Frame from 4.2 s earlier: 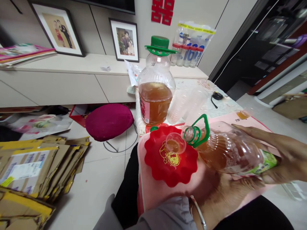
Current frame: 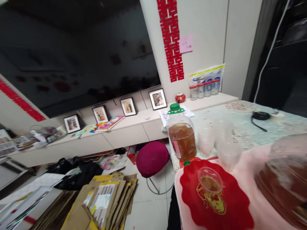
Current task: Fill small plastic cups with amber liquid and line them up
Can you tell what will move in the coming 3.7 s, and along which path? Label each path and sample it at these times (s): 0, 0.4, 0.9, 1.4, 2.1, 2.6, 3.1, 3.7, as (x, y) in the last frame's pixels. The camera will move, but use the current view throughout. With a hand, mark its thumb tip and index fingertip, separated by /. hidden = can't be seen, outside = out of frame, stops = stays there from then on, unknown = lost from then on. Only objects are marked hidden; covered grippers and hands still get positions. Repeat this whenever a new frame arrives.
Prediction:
small clear plastic cup: (210, 182) (210, 182) (210, 182) (203, 180) (201, 178) (198, 178) (202, 178) (233, 217)

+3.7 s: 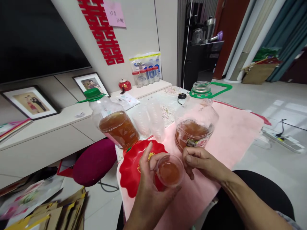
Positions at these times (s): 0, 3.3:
small clear plastic cup: (169, 172) (197, 107)
right hand: (185, 158)/(189, 168) (203, 99)/(201, 100)

